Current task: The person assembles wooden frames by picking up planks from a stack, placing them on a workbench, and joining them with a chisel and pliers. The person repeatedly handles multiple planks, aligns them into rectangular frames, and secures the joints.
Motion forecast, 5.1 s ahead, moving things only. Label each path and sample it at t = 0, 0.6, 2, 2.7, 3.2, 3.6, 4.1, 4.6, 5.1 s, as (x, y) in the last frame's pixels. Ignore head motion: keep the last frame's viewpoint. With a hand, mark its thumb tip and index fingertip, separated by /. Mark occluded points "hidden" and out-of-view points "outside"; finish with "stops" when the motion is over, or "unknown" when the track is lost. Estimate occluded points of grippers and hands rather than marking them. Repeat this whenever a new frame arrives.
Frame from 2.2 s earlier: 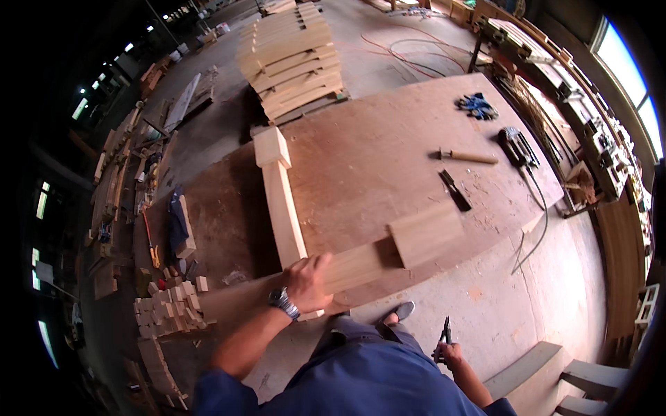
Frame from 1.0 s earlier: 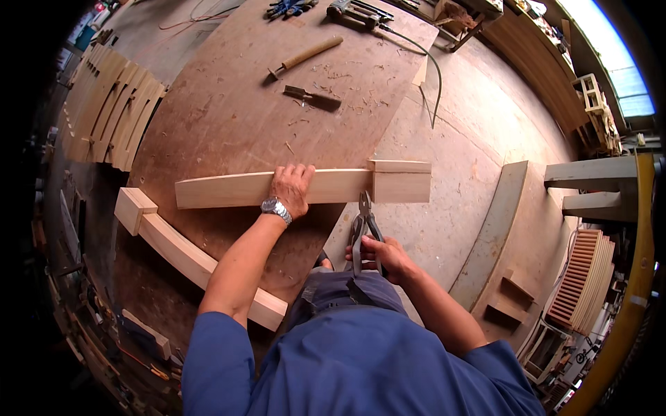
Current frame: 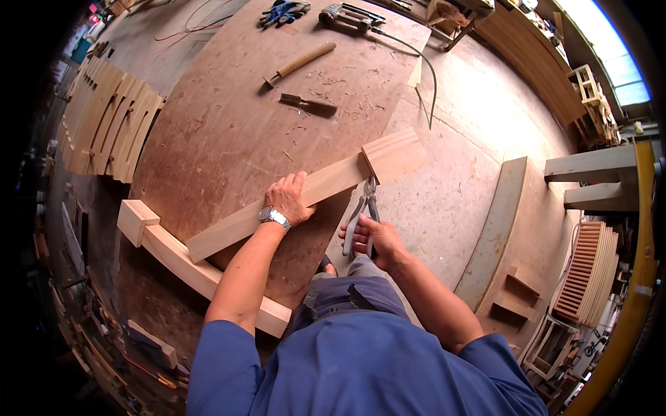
curved wooden plank with block end: (311, 190) (312, 190) (303, 193) (302, 195) (302, 197) (287, 182) (264, 177) stops
dark-handled pliers: (365, 209) (344, 200) (342, 189) (370, 184) (411, 224) (428, 246) (399, 232) (389, 221) (386, 225)
left hand: (312, 205)/(303, 175) (312, 203)/(303, 175) (313, 201)/(299, 181) (318, 205)/(309, 177) (315, 205)/(307, 175) (283, 192)/(290, 170) (255, 192)/(266, 155) (279, 187)/(289, 157) (280, 189)/(289, 158)
right hand: (361, 215)/(350, 223) (344, 193)/(323, 200) (342, 185)/(324, 199) (373, 184)/(362, 203) (419, 238)/(425, 248) (424, 257)/(425, 264) (401, 247)/(404, 250) (398, 237)/(405, 236) (391, 241)/(397, 243)

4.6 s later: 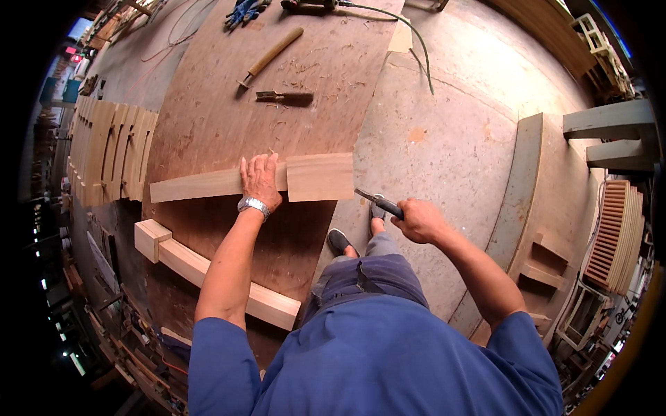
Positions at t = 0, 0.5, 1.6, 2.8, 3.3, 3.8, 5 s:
curved wooden plank with block end: (252, 181) (253, 182) (253, 179) (250, 182) (249, 180) (250, 181) (192, 278)
dark-handled pliers: (385, 205) (382, 209) (378, 208) (358, 212) (383, 182) (366, 207) (414, 221)
left hand: (271, 185)/(275, 155) (272, 188)/(274, 155) (271, 186)/(273, 152) (269, 188)/(273, 158) (271, 186)/(274, 156) (271, 189)/(274, 156) (240, 281)/(224, 273)
right hand: (396, 221)/(405, 219) (388, 227)/(396, 228) (374, 224)/(380, 226) (354, 222)/(348, 230) (393, 199)/(400, 195) (367, 206)/(355, 223) (417, 228)/(419, 230)

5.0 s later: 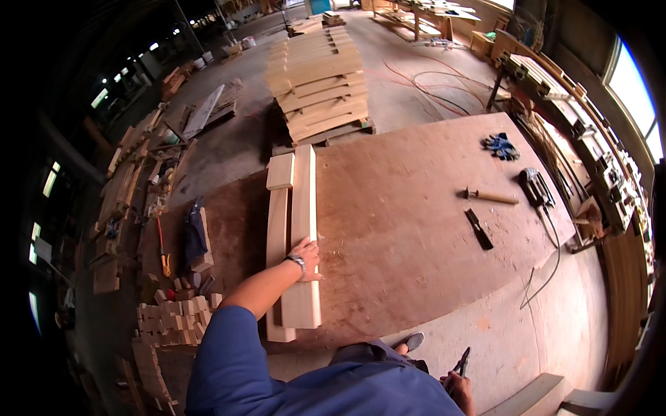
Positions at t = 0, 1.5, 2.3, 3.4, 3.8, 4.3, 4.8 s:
curved wooden plank with block end: (303, 234) (269, 231) stops
dark-handled pliers: (460, 367) (488, 272) stops
left hand: (322, 279)/(314, 260) (372, 338)/(378, 304) outside unknown
right hand: (453, 373)/(448, 376) (462, 330)/(470, 326) (289, 410)/(287, 408) outside outside outside outside

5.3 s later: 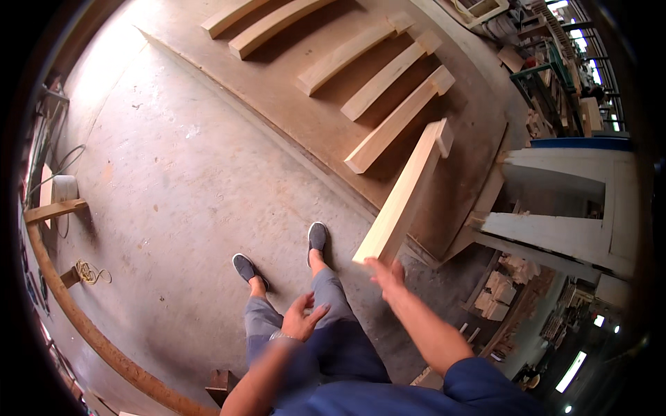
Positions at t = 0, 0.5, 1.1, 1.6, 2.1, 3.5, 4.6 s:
curved wooden plank with marked block end: (406, 192) (367, 303) (306, 336) (125, 403) hidden hidden hidden
left hand: (326, 308)/(312, 296) (328, 324)/(317, 307) (288, 331)/(293, 329) (180, 406)/(191, 391) outside/(159, 404) (97, 360)/(95, 359) (93, 355)/(89, 363)
right hand: (366, 259)/(376, 260) (344, 312)/(330, 312) (340, 248)/(323, 252) (155, 321)/(168, 317) (109, 377)/(120, 367) (51, 288)/(55, 284) (43, 279)/(44, 275)

